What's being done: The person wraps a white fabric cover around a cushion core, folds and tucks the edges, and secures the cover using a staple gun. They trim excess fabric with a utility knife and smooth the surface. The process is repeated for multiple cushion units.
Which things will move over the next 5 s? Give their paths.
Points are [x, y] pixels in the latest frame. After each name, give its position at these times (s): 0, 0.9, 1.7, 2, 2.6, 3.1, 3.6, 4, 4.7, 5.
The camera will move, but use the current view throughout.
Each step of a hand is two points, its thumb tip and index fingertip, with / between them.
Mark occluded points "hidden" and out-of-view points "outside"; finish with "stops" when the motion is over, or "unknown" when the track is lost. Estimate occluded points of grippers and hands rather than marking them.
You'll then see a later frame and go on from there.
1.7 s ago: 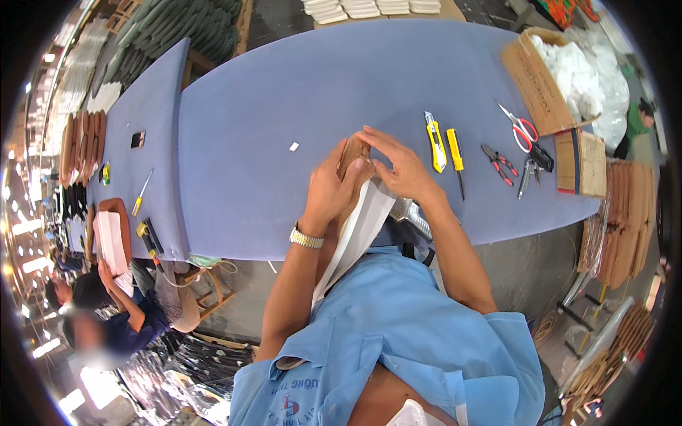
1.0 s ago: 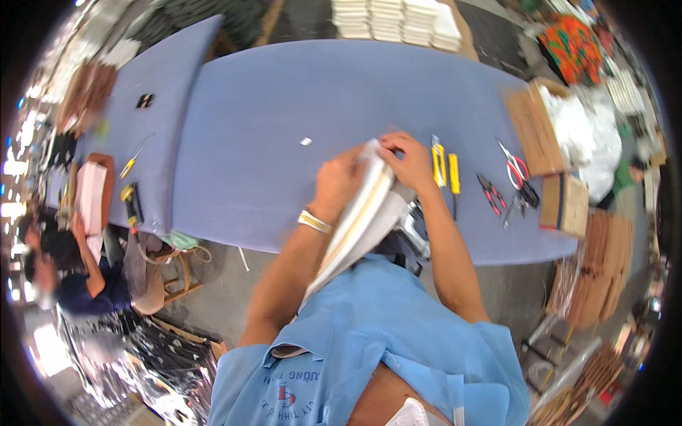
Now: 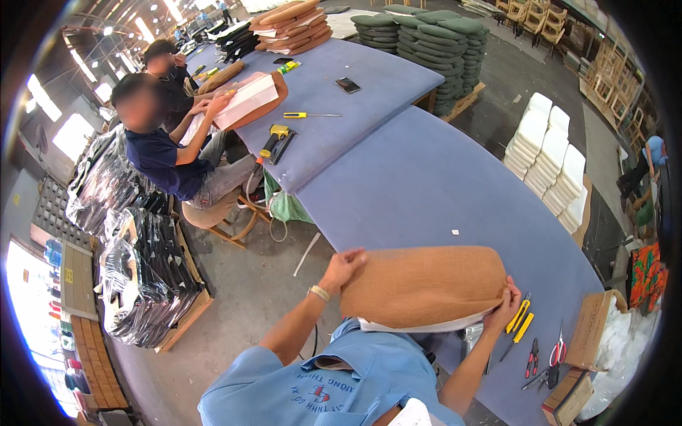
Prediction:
brown fabric cushion with white lining: [423, 288] [401, 272] [400, 273] [408, 290] [408, 294] [408, 283] stops
silver pneumatic staple gun: [472, 339] [486, 344] [505, 336] stops
left hand: [365, 258]/[363, 251] [353, 229]/[349, 228] [348, 223]/[342, 224] [361, 247]/[354, 244] [395, 290]/[396, 272] [438, 323]/[446, 315] [458, 323]/[457, 318] [475, 322]/[470, 314] [450, 325]/[457, 322] [453, 319]/[458, 315]
right hand: [505, 288]/[506, 284] [478, 355]/[489, 351] [469, 285]/[470, 270] [487, 302]/[490, 289] [461, 325]/[466, 317] [471, 322]/[478, 310] [459, 323]/[476, 311] [473, 319]/[479, 309] [476, 304]/[477, 307] [476, 303]/[479, 304]

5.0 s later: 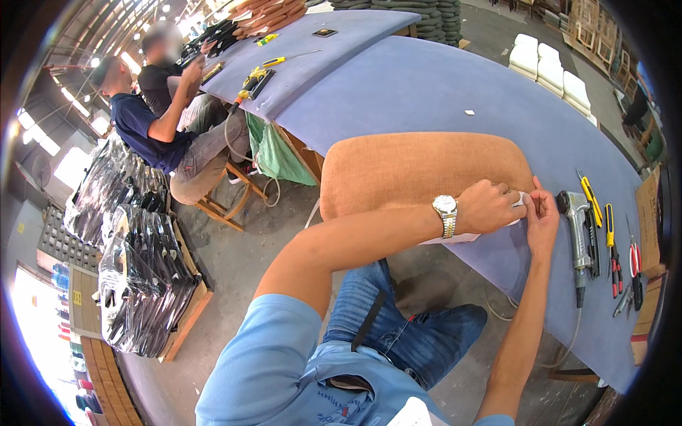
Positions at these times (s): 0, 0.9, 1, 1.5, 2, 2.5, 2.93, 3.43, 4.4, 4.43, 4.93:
brown fabric cushion with white lining: [428, 181] [430, 185] [438, 187] [448, 192] [449, 198] [448, 203] [448, 203] [449, 205] [455, 194] [458, 194] [446, 195]
left hand: [504, 216]/[510, 209] [510, 204]/[521, 197] [508, 203]/[518, 195] [513, 205]/[520, 194] [514, 202]/[526, 194] [522, 201]/[531, 199] [527, 201]/[530, 197] [526, 202]/[530, 194] [444, 192]/[458, 182] [454, 195]/[474, 185] [508, 210]/[522, 193]
right hand: [526, 197]/[530, 197] [518, 198]/[520, 197] [520, 199]/[524, 197] [515, 215]/[522, 200] [519, 212]/[525, 202] [524, 209]/[528, 202] [524, 207]/[531, 204] [524, 209]/[530, 206] [517, 205]/[521, 201] stops

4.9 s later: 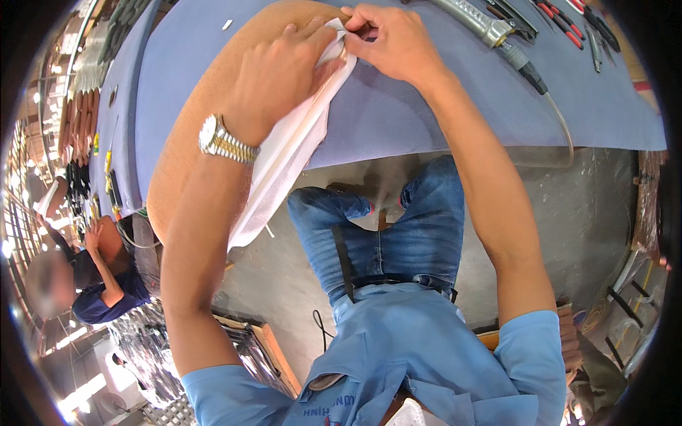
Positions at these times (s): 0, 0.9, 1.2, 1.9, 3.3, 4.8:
brown fabric cushion with white lining: [256, 128] [269, 147] [280, 141] [274, 116] [285, 130] [279, 132]
left hand: [337, 63]/[334, 30] [339, 23]/[342, 20] [340, 30]/[356, 25] [344, 28]/[350, 19] [354, 26]/[349, 8] [345, 19]/[349, 6]
right hand: [346, 39]/[352, 29] [347, 27]/[359, 23] [353, 27]/[360, 20] outside outside outside

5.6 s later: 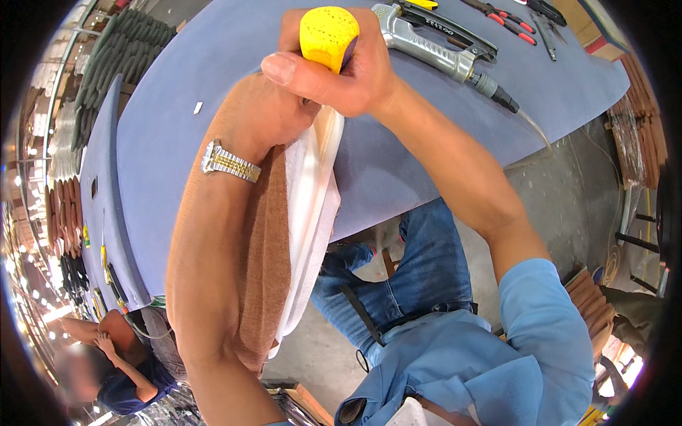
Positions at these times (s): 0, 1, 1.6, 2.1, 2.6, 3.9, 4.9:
brown fabric cushion with white lining: [272, 208] [265, 209] [269, 216] [278, 209] [272, 206] [231, 267] [255, 243]
yellow-handled screwdriver: [328, 45] [367, 0] [369, 59] [359, 15] [329, 23] [301, 60] [301, 60]
left hand: [311, 93]/[314, 72] [309, 102]/[308, 87] [309, 90]/[309, 81] [308, 95]/[303, 78] [269, 107]/[283, 68] [262, 227]/[212, 174] [275, 158]/[274, 115]
right hand: [253, 80]/[285, 68] outside/[332, 22] [306, 56]/[325, 65] [306, 6]/[321, 27] [313, 40]/[319, 11] [299, 49]/[267, 76] [283, 90]/[297, 90]

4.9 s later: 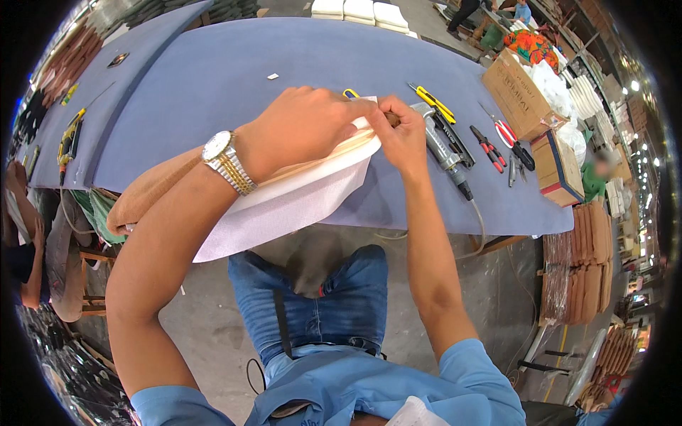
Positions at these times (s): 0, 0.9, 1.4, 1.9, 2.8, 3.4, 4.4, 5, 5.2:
brown fabric cushion with white lining: [272, 181] [280, 190] [289, 199] [301, 203] [303, 188] [308, 195] [193, 180] [225, 164] [243, 161]
left hand: [351, 132]/[365, 113] [376, 156]/[380, 142] [377, 154]/[387, 139] [378, 152]/[387, 140] [375, 151]/[380, 138] [379, 144]/[387, 134] [169, 66]/[160, 60] [221, 60]/[211, 54] [257, 62]/[251, 55]
right hand: [367, 107]/[368, 114] [381, 159]/[382, 148] [384, 159]/[398, 146] [385, 161]/[398, 147] [383, 160]/[392, 149] [385, 151]/[394, 140] [221, 178]/[239, 112] [256, 182]/[273, 122] [275, 178]/[294, 121]

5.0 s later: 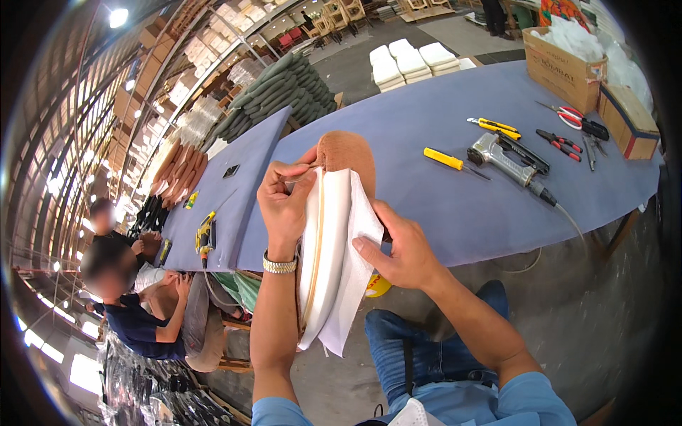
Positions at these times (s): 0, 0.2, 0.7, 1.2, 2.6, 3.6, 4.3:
brown fabric cushion with white lining: [336, 236] [348, 232] [364, 229] [352, 238] [334, 264] [346, 262] [326, 186]
left hand: [312, 173]/[304, 171] [336, 167]/[330, 164] [377, 162]/[376, 157] [365, 160]/[364, 138] [315, 302]/[297, 275] [353, 287]/[321, 276] [262, 190]/[254, 179]
right hand: [357, 244]/[359, 203] [370, 238]/[374, 198] [391, 227]/[399, 191] [389, 210]/[396, 180] [291, 260]/[299, 251] [296, 267]/[306, 258] [271, 159]/[288, 160]

